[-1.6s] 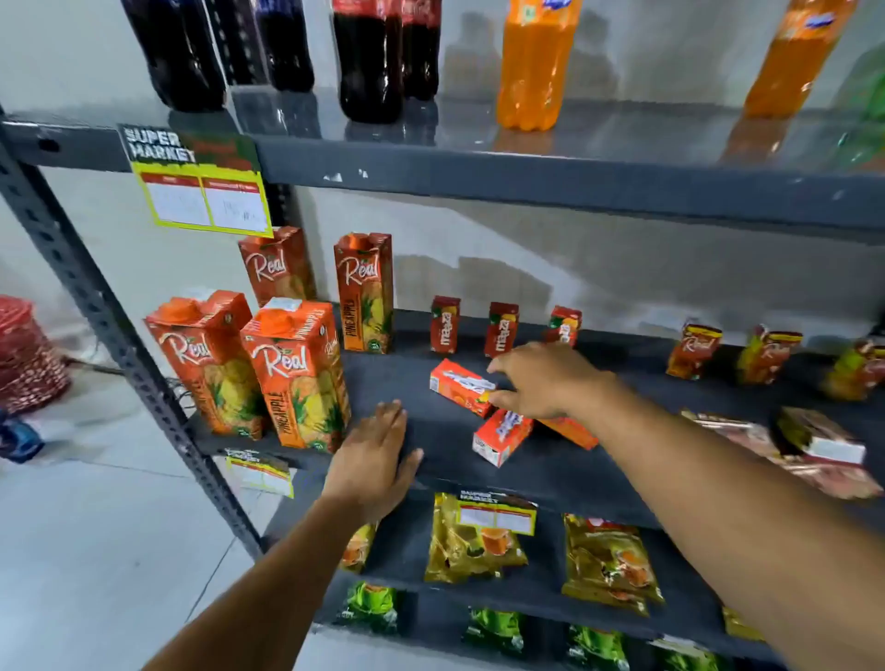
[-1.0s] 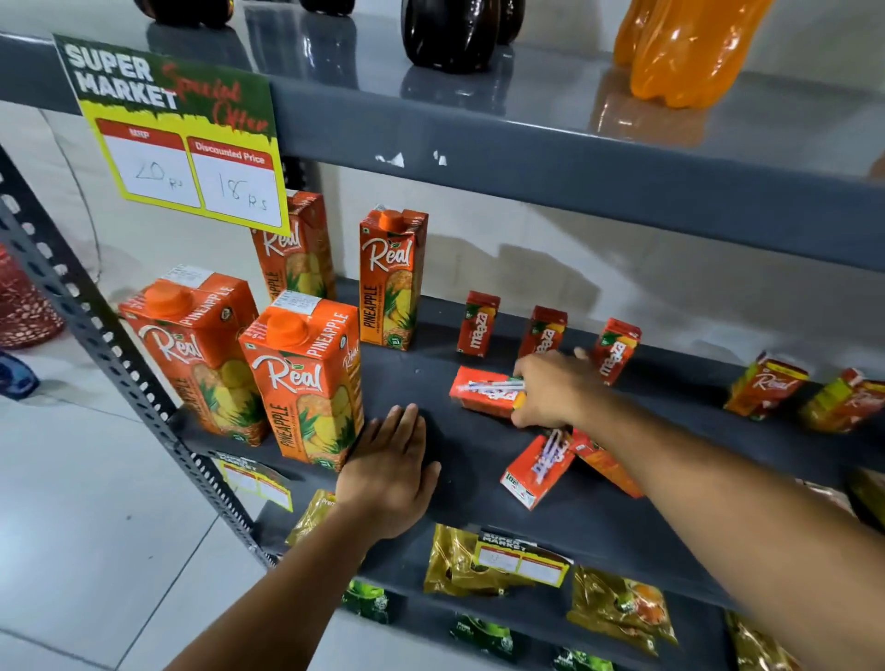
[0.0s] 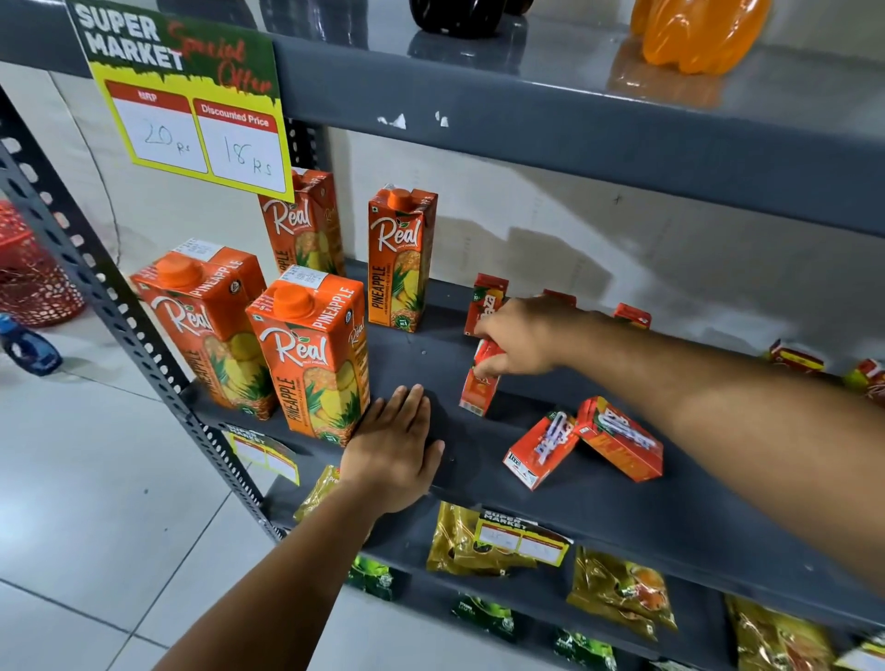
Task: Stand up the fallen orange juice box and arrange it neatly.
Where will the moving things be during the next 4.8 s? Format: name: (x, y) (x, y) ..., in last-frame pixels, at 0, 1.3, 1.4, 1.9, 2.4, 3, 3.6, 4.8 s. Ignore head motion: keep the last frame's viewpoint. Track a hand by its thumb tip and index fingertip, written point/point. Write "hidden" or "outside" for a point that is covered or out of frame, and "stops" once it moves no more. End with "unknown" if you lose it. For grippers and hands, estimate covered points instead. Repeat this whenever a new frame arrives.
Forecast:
small orange Maaza juice box: (621, 439) (618, 419) (625, 410) (645, 419) (658, 421) (635, 413) stops
small orange Maaza juice box: (541, 448) (541, 448) (541, 448) (541, 448) (541, 448) (541, 448) (536, 455) (558, 396)
right hand: (478, 373)/(492, 342) (609, 409)/(626, 364) (619, 403)/(651, 366) (652, 418)/(664, 356) (674, 429)/(647, 389) (599, 384)/(589, 351) (555, 459)/(510, 420) (540, 369)/(587, 369)

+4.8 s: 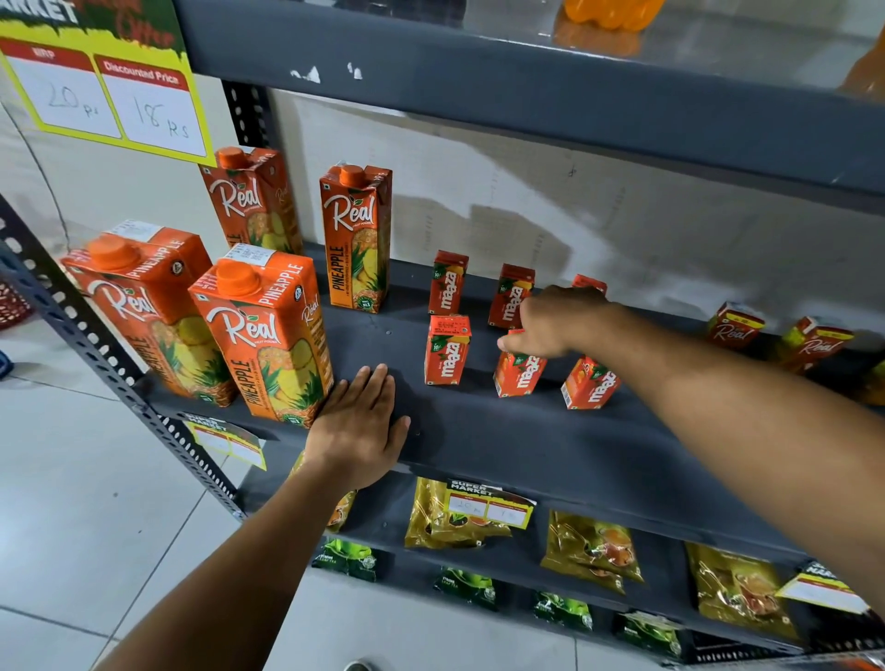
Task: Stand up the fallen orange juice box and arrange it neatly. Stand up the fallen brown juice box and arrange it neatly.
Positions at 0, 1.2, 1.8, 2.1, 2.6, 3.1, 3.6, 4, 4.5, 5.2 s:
small orange Maaza juice box: (519, 367) (496, 359) stops
small brown Real juice box: (756, 436) (756, 436) (854, 438) (832, 420) (826, 426) (789, 404) (772, 396) stops
small brown Real juice box: (848, 447) (848, 447) (848, 447) (848, 447) (848, 447) (848, 447) (848, 447) (845, 433) (837, 410) (824, 406)
left hand: (403, 414)/(385, 374) (608, 472)/(587, 427) (679, 477)/(646, 424) (672, 472)/(640, 421) (679, 476)/(641, 422) stops
right hand: (498, 339)/(542, 337) (760, 431)/(755, 386) (740, 427)/(745, 373) (728, 403)/(766, 360) (786, 416)/(736, 387) (742, 382)/(785, 384) (811, 389)/(855, 402) (829, 448)/(868, 442) (846, 391)/outside (859, 400)/(816, 372)

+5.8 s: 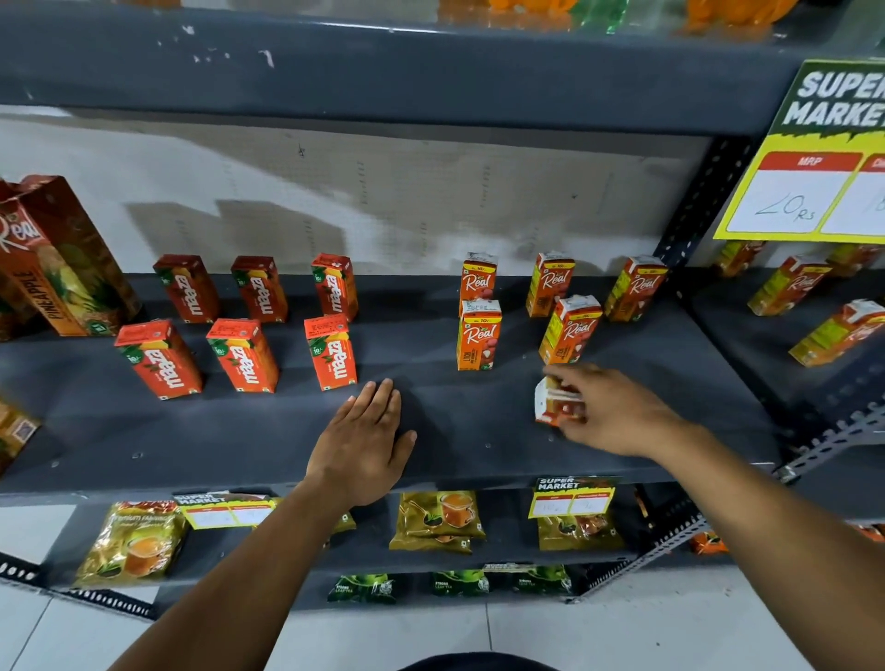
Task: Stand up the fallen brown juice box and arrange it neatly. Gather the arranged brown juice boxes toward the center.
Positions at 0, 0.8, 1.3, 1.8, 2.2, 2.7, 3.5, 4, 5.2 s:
small brown Real juice box: (478, 335) (478, 335) (478, 335) (478, 335) (478, 335) (497, 342) (542, 331) (579, 398) (599, 420)
small brown Real juice box: (570, 329) (570, 329) (570, 329) (570, 329) (570, 329) (570, 329) (566, 331) (609, 397) (646, 420)
small brown Real juice box: (570, 401) (643, 346) (655, 353) (648, 341) (652, 344) (661, 342) (607, 325) (658, 393) (698, 417)
left hand: (413, 432)/(396, 387) (411, 426)/(395, 381) (418, 426)/(401, 382) (413, 430)/(396, 386) (415, 417)/(391, 382) (481, 317)/(475, 330) (549, 307)/(541, 313) (580, 374)/(555, 373) (613, 410)/(572, 385)
right hand: (559, 424)/(543, 362) (664, 348)/(624, 309) (694, 340)/(639, 326) (632, 328)/(667, 320) (721, 274)/(708, 295) (680, 297)/(668, 309) (624, 292)/(610, 294) (669, 357)/(644, 358) (755, 398)/(696, 383)

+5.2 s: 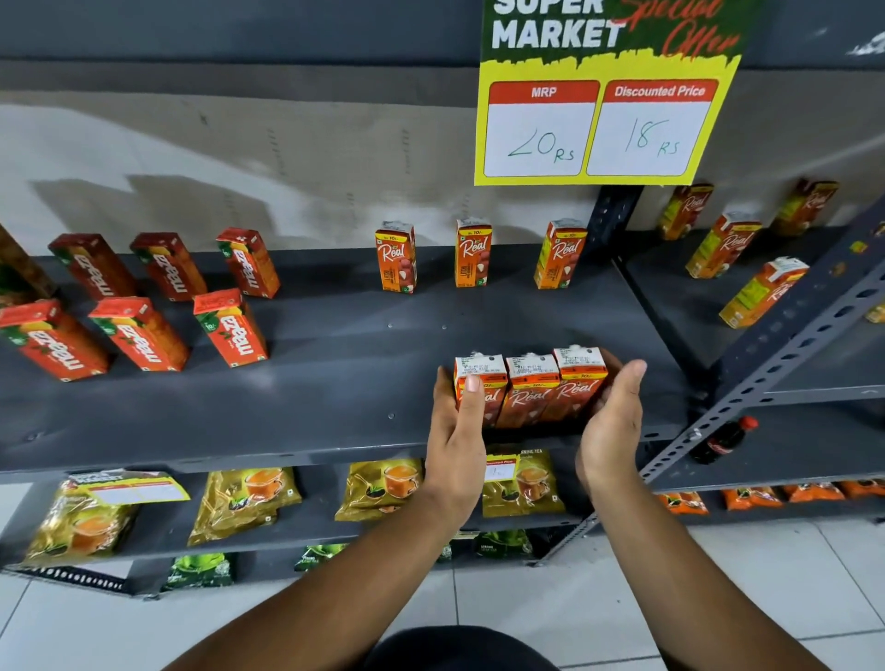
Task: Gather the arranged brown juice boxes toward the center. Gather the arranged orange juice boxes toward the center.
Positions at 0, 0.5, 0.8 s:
small brown Real juice box: (480, 390) (506, 399) (506, 399)
small brown Real juice box: (528, 389) (556, 399) (556, 399)
small brown Real juice box: (575, 383) (603, 393) (603, 393)
left hand: (478, 380)/(461, 357) (370, 426)/(364, 393) (89, 421)/(84, 401)
right hand: (634, 362)/(586, 349) (495, 455)/(466, 469) (357, 353)/(340, 351)

